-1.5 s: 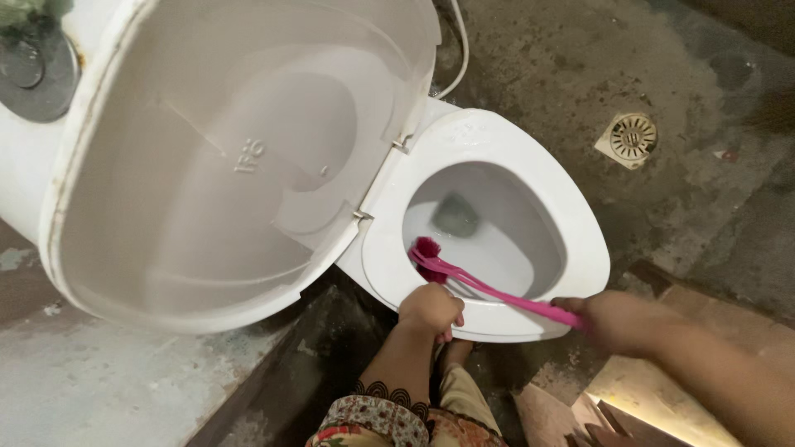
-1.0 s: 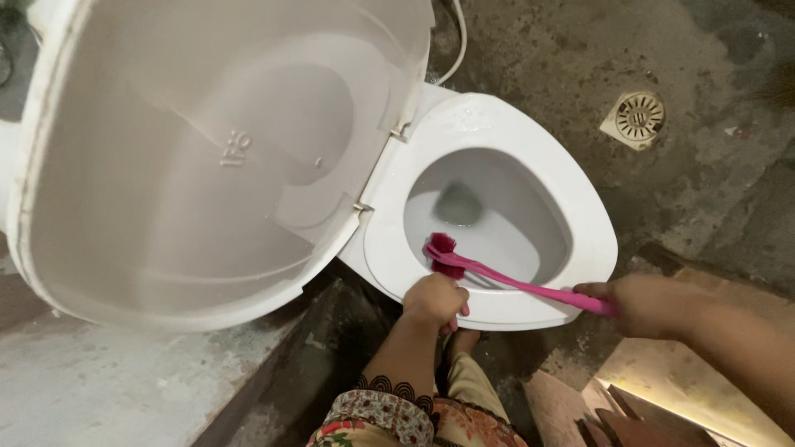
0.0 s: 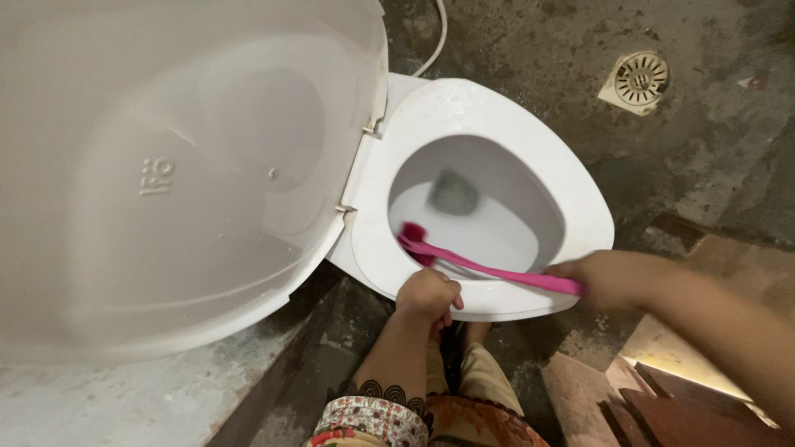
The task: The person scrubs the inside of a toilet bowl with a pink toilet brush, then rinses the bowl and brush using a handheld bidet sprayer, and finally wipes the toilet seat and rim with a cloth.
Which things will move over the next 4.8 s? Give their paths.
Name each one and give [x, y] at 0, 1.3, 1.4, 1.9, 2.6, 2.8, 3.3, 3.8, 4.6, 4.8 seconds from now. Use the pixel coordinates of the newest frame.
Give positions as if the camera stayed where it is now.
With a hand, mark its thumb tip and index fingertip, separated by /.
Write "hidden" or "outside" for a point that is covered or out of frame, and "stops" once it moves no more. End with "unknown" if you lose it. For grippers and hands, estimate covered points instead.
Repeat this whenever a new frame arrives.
pink toilet brush: [499, 273] [480, 288] [467, 275] [471, 282] [482, 264] [476, 260] [483, 258] [456, 265] [473, 258] [496, 283]
right hand: [568, 313]/[546, 282] [538, 343]/[516, 304] [520, 330]/[490, 292] [536, 336]/[506, 300] [566, 310]/[519, 274] [525, 293]/[507, 278] [553, 298]/[515, 267] [507, 337]/[479, 277] [511, 337]/[484, 268] [548, 346]/[503, 287]

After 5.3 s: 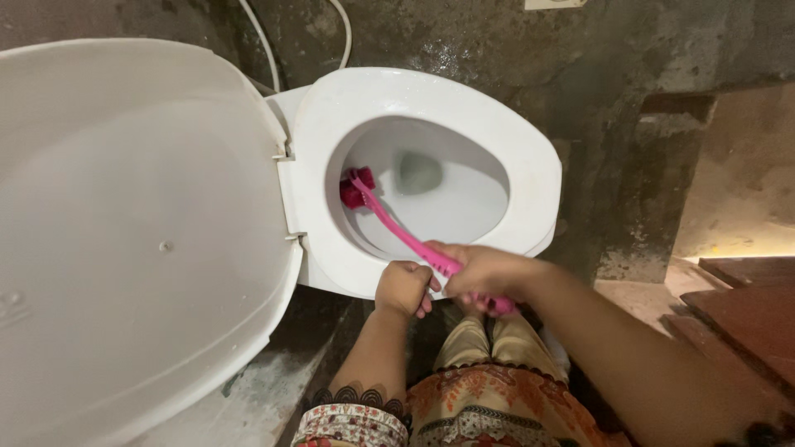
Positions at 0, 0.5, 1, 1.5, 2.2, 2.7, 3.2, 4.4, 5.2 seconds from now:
pink toilet brush: [407, 240] [431, 245] [440, 262] [420, 221] [431, 266] [406, 249] [427, 262] [397, 243] [422, 184]
right hand: [455, 302]/[432, 246] [512, 271]/[450, 239] [525, 307]/[468, 259] [455, 264]/[447, 220] [505, 301]/[455, 265] [455, 309]/[425, 253] [492, 315]/[455, 260] [433, 298]/[423, 250] [462, 199]/[472, 207]

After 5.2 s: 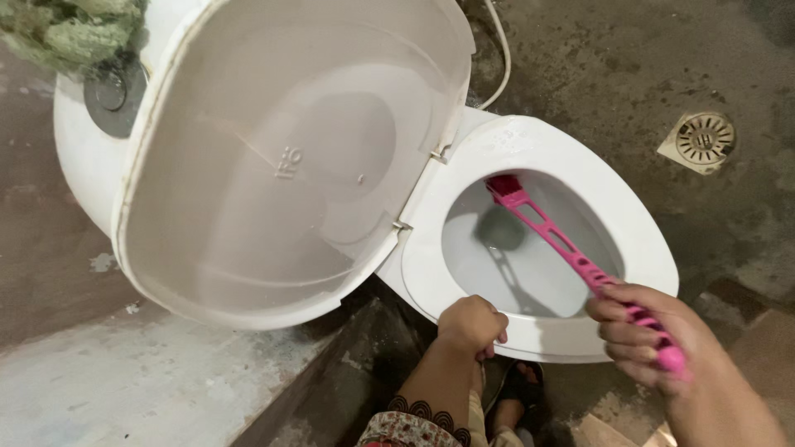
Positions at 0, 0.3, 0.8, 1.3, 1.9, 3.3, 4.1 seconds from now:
pink toilet brush: [565, 248] [495, 295] [553, 247] [517, 285] [475, 269] [490, 209] [533, 314]
left hand: [498, 325]/[504, 341] [500, 323]/[502, 341] [498, 323]/[502, 341] [499, 280]/[526, 307] [464, 297]/[459, 274] [475, 241]/[451, 231] [516, 344]/[525, 305]
right hand: [607, 281]/[599, 292] [530, 364]/[514, 297] [593, 288]/[556, 273] [524, 325]/[524, 350] [586, 362]/[602, 271] [592, 361]/[603, 270] [586, 358]/[600, 269]

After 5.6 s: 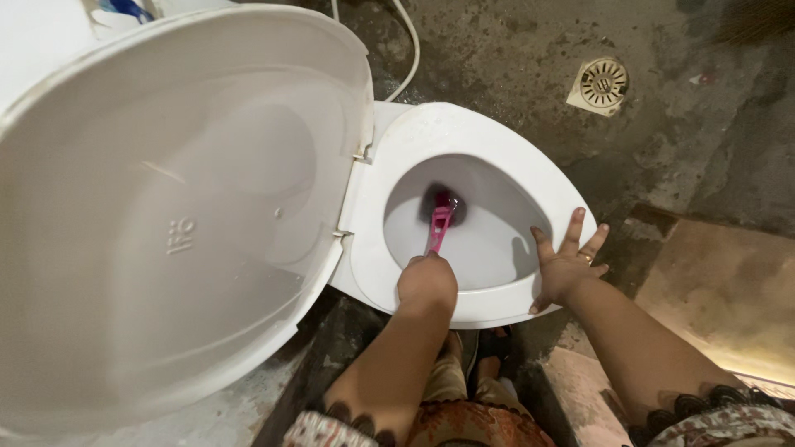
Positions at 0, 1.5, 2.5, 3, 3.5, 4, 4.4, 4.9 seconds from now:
pink toilet brush: [436, 238] [461, 221] [438, 222] [441, 229] [439, 218] [430, 231] [453, 237] [477, 263]
left hand: [435, 265]/[428, 263] [495, 242]/[487, 242] [459, 235]/[445, 242] [468, 264]/[461, 263] [477, 216]/[475, 215] [450, 272]/[443, 263] [478, 307]/[471, 294] [538, 326]/[521, 312]
right hand: [534, 316]/[532, 230] [534, 316]/[532, 234] [532, 314]/[534, 232] [556, 287]/[527, 197] [574, 252]/[506, 186] stops

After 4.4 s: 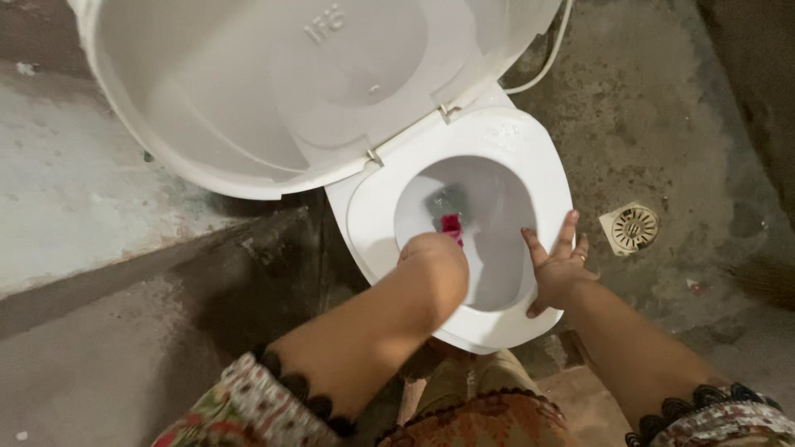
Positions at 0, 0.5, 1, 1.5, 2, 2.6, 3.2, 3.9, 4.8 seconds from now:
pink toilet brush: [452, 235] [453, 269] [471, 295] [485, 277] [509, 307] [472, 304] [467, 280] [489, 301] [532, 321]
left hand: [425, 301]/[426, 287] [458, 351]/[452, 331] [505, 392]/[492, 368] [532, 364]/[517, 337] [438, 322]/[415, 290] [463, 330]/[417, 287] [463, 330]/[419, 286] [466, 328]/[420, 284] [456, 330]/[409, 279]
right hand: [528, 320]/[522, 231] [526, 323]/[521, 231] [528, 320]/[525, 230] [526, 296]/[525, 250] [544, 334]/[546, 333] [510, 318]/[496, 331] [507, 293]/[490, 311] [535, 310]/[522, 324] [602, 347]/[585, 350]

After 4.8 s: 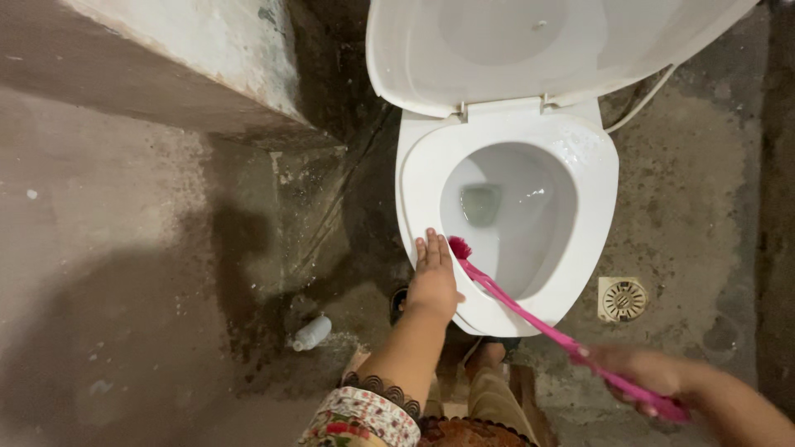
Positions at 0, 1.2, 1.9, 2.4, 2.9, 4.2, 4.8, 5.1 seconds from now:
pink toilet brush: [532, 319] [475, 256] [484, 287] [503, 322] [508, 237] [473, 200] [450, 183] [532, 191]
left hand: [459, 299]/[437, 236] [457, 293]/[438, 235] [462, 294]/[440, 236] [494, 289]/[464, 260] [486, 261]/[500, 224] [440, 220]/[470, 186] [424, 198]/[454, 166] [501, 207]/[524, 182]
right hand: [590, 360]/[568, 362] [491, 285]/[473, 303] [494, 316]/[494, 327] [516, 396]/[513, 393] [510, 342]/[548, 298] [487, 330]/[570, 296] stops

